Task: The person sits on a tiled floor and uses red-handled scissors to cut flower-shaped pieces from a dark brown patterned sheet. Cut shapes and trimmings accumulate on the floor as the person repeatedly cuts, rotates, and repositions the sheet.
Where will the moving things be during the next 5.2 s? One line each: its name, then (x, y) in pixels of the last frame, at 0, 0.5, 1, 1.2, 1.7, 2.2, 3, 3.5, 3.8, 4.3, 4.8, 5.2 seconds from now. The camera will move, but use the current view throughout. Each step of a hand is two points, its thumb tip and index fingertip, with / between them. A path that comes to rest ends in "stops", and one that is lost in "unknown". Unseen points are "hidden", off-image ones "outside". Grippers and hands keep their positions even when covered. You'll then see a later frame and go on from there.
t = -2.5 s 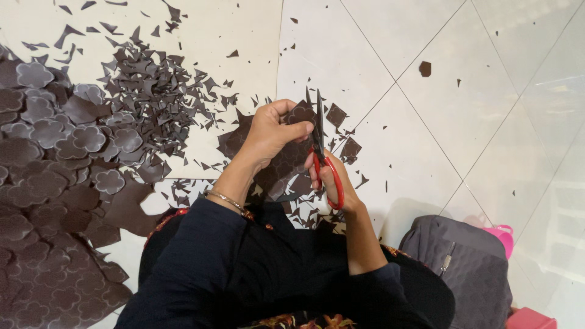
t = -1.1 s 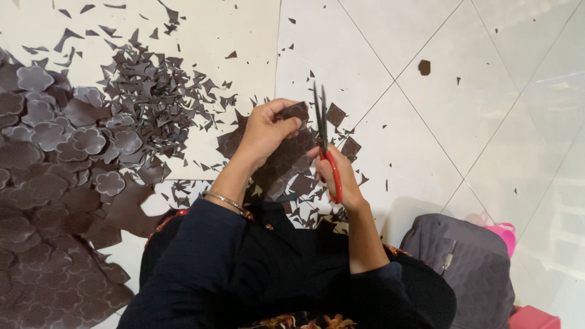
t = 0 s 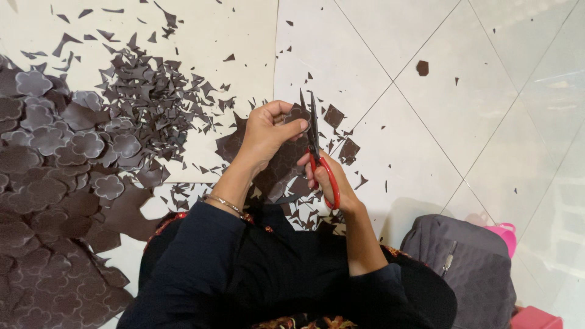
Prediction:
right hand: (320, 165)/(302, 167) (326, 166)/(306, 171) (324, 169)/(306, 171) (326, 170)/(307, 172) (329, 165)/(317, 178) (318, 163)/(303, 157) (325, 166)/(307, 169) (326, 168)/(306, 171) (329, 168)/(303, 170) (333, 172)/(312, 176) (337, 174)/(323, 180) (331, 174)/(325, 180)

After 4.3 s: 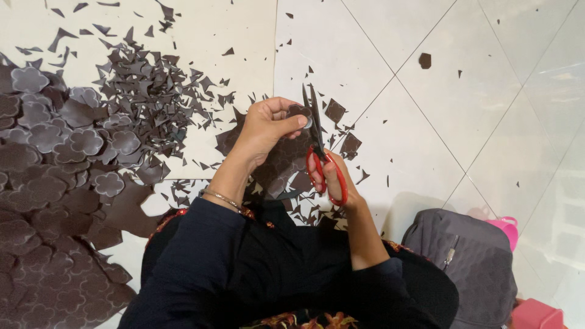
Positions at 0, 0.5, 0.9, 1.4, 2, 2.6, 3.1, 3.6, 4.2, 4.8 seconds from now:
red-handled scissors: (320, 149) (323, 152) (325, 154) (336, 136) (327, 135) (340, 131) (343, 133) (375, 135) (397, 144) (390, 143)
small brown flower-shaped piece: (299, 116) (294, 117) (290, 115) (261, 82) hidden hidden hidden hidden hidden hidden
dark brown flower-patterned sheet: (278, 157) (278, 157) (278, 157) (278, 157) (278, 157) (278, 157) (299, 100) (324, 103) (344, 123) (326, 107)
left hand: (304, 119)/(303, 113) (300, 123)/(297, 115) (295, 120)/(295, 114) (262, 86)/(261, 84) (54, 102)/(54, 107) (264, 139)/(270, 101) (271, 96)/(264, 90) (283, 111)/(286, 106) (286, 146)/(302, 117) (290, 121)/(295, 115)
right hand: (335, 166)/(313, 171) (338, 167)/(324, 174) (333, 168)/(326, 174) (340, 142)/(326, 157) (331, 140)/(318, 156) (333, 135)/(327, 150) (316, 143)/(326, 145) (343, 138)/(357, 139) (365, 141)/(382, 143) (363, 141)/(378, 144)

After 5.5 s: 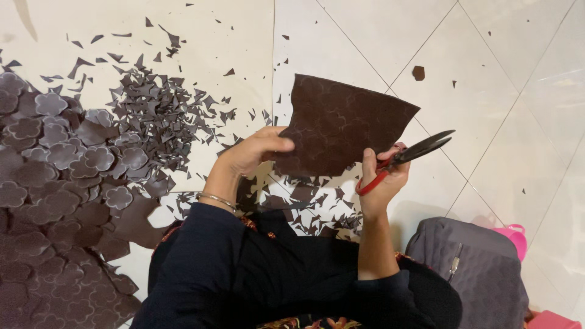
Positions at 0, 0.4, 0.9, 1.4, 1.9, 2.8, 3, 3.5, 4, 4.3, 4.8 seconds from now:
red-handled scissors: (396, 160) (394, 152) (355, 148) (365, 153) (356, 150) (310, 163) (313, 161) (314, 159) (316, 160) stops
dark brown flower-patterned sheet: (343, 125) (327, 112) (293, 74) (312, 96) (294, 81) (249, 75) (258, 79) stops
left hand: (292, 142)/(303, 140) (290, 136)/(298, 121) (284, 121)/(281, 104) (298, 149)/(301, 149) (293, 125)/(289, 118) (286, 112)/(287, 103) (293, 119)/(297, 113) (296, 118)/(303, 116) (298, 121)/(307, 126) stops
right hand: (368, 149)/(382, 155) (364, 151)/(377, 148) (334, 154)/(338, 150) (340, 157)/(351, 154) (335, 154)/(340, 148) (304, 172)/(300, 178) (308, 169)/(303, 178) (309, 167)/(304, 176) (316, 167)/(308, 179) (319, 169)/(311, 182) (316, 167)/(313, 183)

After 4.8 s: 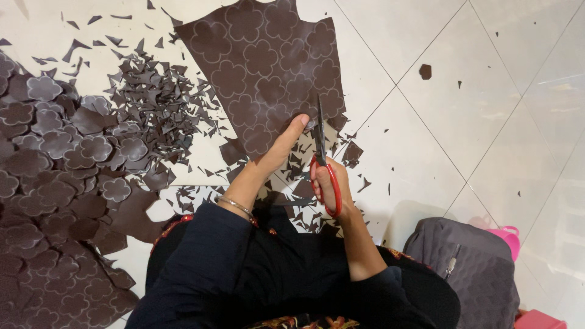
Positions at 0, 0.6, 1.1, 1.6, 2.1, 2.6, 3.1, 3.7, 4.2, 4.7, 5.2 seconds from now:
red-handled scissors: (322, 156) (322, 156) (324, 155) (323, 153) (325, 153) (324, 152) (326, 153) (330, 152) (332, 153) (332, 153) (338, 154)
dark brown flower-patterned sheet: (267, 73) (267, 73) (275, 76) (272, 75) (279, 81) (277, 80) (283, 85) (290, 88) (295, 92) (293, 91) (297, 94)
left hand: (303, 117)/(309, 116) (302, 118)/(306, 114) (305, 124)/(308, 120) (303, 122)/(308, 119) (308, 126)/(313, 129) (307, 127)/(315, 140) (308, 134)/(310, 133) (314, 138)/(317, 141) (314, 142)/(316, 153) (314, 143)/(319, 153) (314, 147)/(317, 156)
right hand: (319, 163)/(315, 179) (320, 165)/(318, 181) (321, 165)/(317, 178) (322, 163)/(317, 177) (326, 161)/(319, 179) (326, 162)/(313, 178) (329, 161)/(318, 180) (335, 162)/(319, 177) (336, 161)/(316, 173) (334, 162)/(317, 177) (341, 163)/(322, 178)

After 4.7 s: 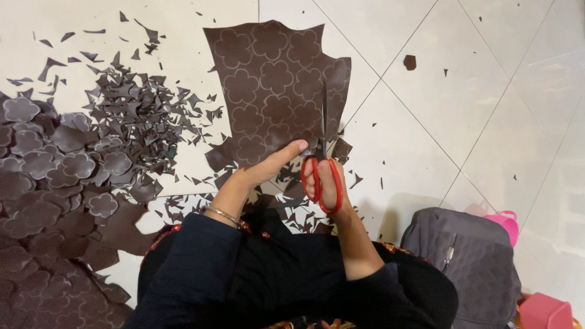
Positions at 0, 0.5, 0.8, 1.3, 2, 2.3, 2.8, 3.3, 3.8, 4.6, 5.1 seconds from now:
red-handled scissors: (321, 151) (326, 152) (329, 150) (327, 150) (326, 152) (327, 150) (326, 149) (329, 147) (346, 144) stops
dark brown flower-patterned sheet: (277, 91) (281, 94) (285, 95) (280, 93) (283, 94) (288, 95) (285, 94) (288, 96) (231, 83) (226, 92) (226, 92)
left hand: (302, 143)/(309, 151) (303, 147)/(307, 155) (302, 150)/(304, 159) (293, 150)/(300, 155) (295, 151)/(302, 164) (294, 155)/(298, 169) (291, 155)/(300, 160) (288, 157)/(294, 162) (267, 114)/(264, 121) (292, 143)/(287, 118) (294, 141)/(290, 115)
right hand: (323, 160)/(308, 176) (330, 161)/(313, 177) (336, 161)/(315, 174) (334, 159)/(317, 176) (335, 163)/(312, 178) (341, 161)/(307, 176) (345, 160)/(308, 179) (355, 154)/(318, 181) (368, 145)/(332, 163) (340, 141)/(327, 159) (339, 143)/(327, 161)

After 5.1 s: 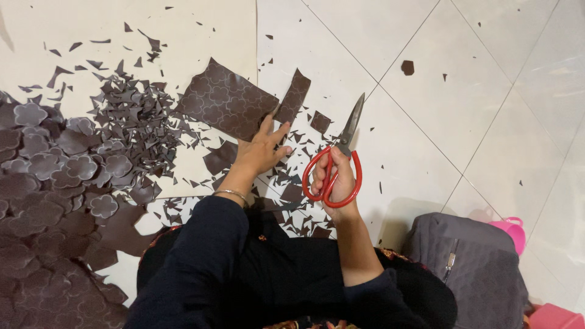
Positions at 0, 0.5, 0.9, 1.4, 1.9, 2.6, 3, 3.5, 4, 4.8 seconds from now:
red-handled scissors: (342, 146) (343, 147) (369, 147) (355, 148) (375, 160) (324, 153) (317, 158) (313, 159) stops
narrow brown patterned strip: (292, 97) (296, 97) (319, 117) (298, 142) (307, 145) (271, 123) (276, 126) (271, 123) stops
left hand: (294, 146)/(290, 121) (293, 143)/(286, 122) (280, 134)/(285, 124) (266, 135)/(278, 130) (300, 140)/(315, 105) (288, 119)/(296, 108) (295, 130)/(300, 122) (300, 135)/(299, 120) stops
right hand: (337, 147)/(326, 165) (336, 147)/(326, 165) (347, 144)/(340, 147) (327, 147)/(327, 147) (336, 159)/(349, 156) (314, 163)/(307, 161) (310, 171)/(303, 166) (310, 177)/(299, 170) (316, 176)/(299, 175) (320, 180)/(303, 181)

